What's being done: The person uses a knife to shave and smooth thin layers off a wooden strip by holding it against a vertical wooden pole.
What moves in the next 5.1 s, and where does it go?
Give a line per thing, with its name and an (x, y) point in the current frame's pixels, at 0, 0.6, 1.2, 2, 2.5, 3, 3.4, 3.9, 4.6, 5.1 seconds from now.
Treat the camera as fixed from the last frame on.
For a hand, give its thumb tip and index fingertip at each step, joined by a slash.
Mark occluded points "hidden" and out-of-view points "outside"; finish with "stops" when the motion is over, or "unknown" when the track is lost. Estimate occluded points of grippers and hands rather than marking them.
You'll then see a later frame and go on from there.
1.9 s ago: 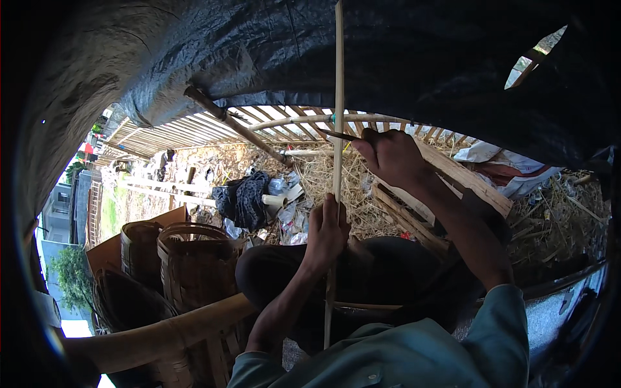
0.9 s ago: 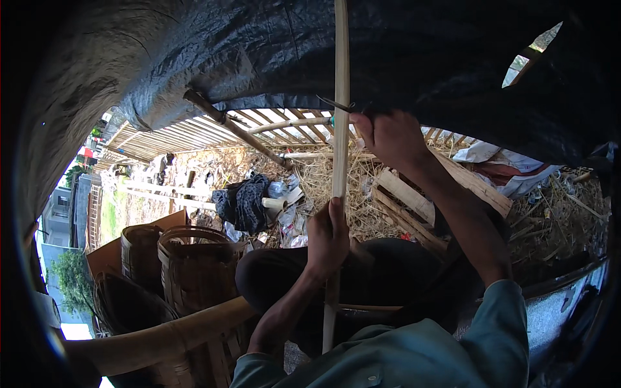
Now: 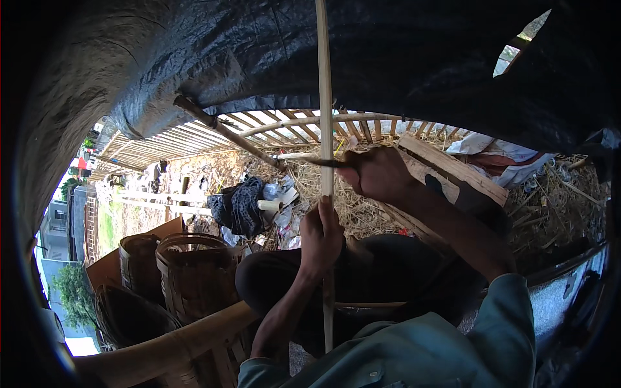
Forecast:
long pale bamboo strip: (327, 167) (327, 168) (326, 166) (325, 166) (341, 172) (323, 172) (327, 172) (332, 173) (318, 175) (333, 180)
dark-bladed knife: (338, 164) (330, 190) (334, 173) (329, 204) (348, 136) (330, 194) (335, 195) (342, 124) (316, 195) (331, 129)
left hand: (332, 204)/(337, 225) (335, 216)/(320, 190) (331, 198)/(338, 214) (318, 189)/(333, 207) (332, 193)/(347, 221) (318, 191)/(332, 210) (326, 196)/(333, 220) (325, 201)/(339, 224) (310, 189)/(327, 200) (325, 197)/(337, 225)
right hand: (336, 169)/(351, 163) (333, 191)/(344, 180) (331, 177)/(345, 171) (331, 211)/(347, 197) (344, 141)/(360, 145) (336, 193)/(349, 187) (332, 189)/(349, 181) (348, 125)/(360, 129) (324, 199)/(338, 191) (328, 129)/(343, 128)

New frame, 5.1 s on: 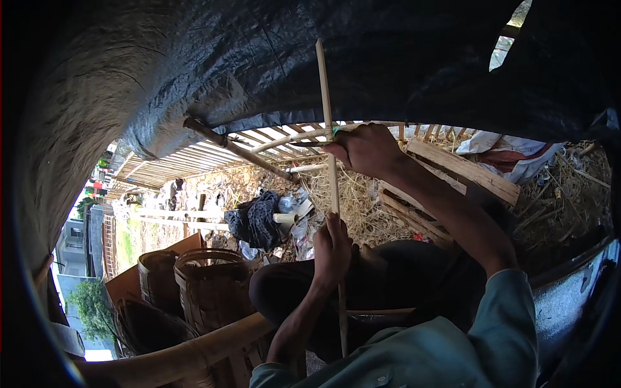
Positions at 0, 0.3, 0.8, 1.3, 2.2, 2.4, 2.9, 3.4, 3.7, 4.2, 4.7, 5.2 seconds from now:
long pale bamboo strip: (335, 192) (323, 191) (337, 190) (323, 194) (324, 192) (318, 190) (317, 190) (317, 186) (317, 189) (318, 193) (333, 189) (312, 191)
dark-bladed knife: (328, 144) (320, 161) (344, 132) (327, 209) (331, 148) (326, 199) (325, 199) (325, 199) (323, 208) (318, 228) (329, 138) (318, 209)
left hand: (327, 209)/(341, 236) (317, 207)/(332, 235) (329, 214)/(345, 239) (324, 211)/(332, 224) (323, 208)/(336, 230) (317, 205)/(330, 225) (317, 204)/(329, 215) (313, 201)/(329, 214) (313, 203)/(329, 218) (327, 223)/(324, 219) (334, 214)/(343, 229) (307, 203)/(321, 204)
right hand: (324, 144)/(340, 141) (324, 166)/(338, 160) (340, 134)/(356, 136) (331, 208)/(345, 195) (333, 151)/(346, 150) (331, 200)/(345, 194) (333, 205)/(338, 196) (337, 207)/(337, 195) (335, 210)/(342, 201) (324, 233)/(338, 213) (334, 141)/(346, 142) (328, 214)/(342, 204)

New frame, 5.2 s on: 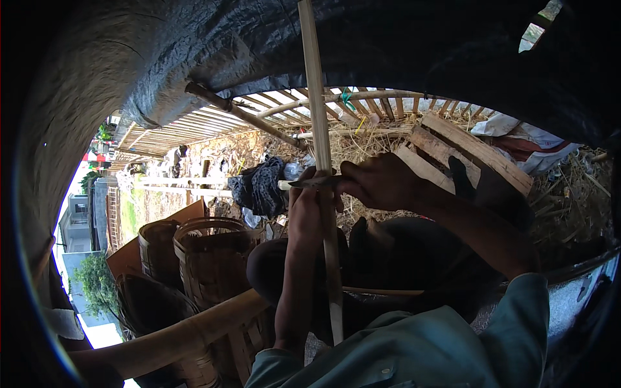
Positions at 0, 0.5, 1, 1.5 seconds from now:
long pale bamboo strip: (323, 161) (328, 158) (336, 165) (330, 164)
dark-bladed knife: (329, 180) (332, 186) (342, 143) (338, 140)
left hand: (317, 174)/(333, 175) (322, 170)/(335, 186) (337, 180)/(340, 193) (321, 169)/(340, 184)
right hand: (340, 187)/(355, 176) (337, 194)/(349, 178) (342, 162)/(361, 153) (343, 142)/(356, 133)

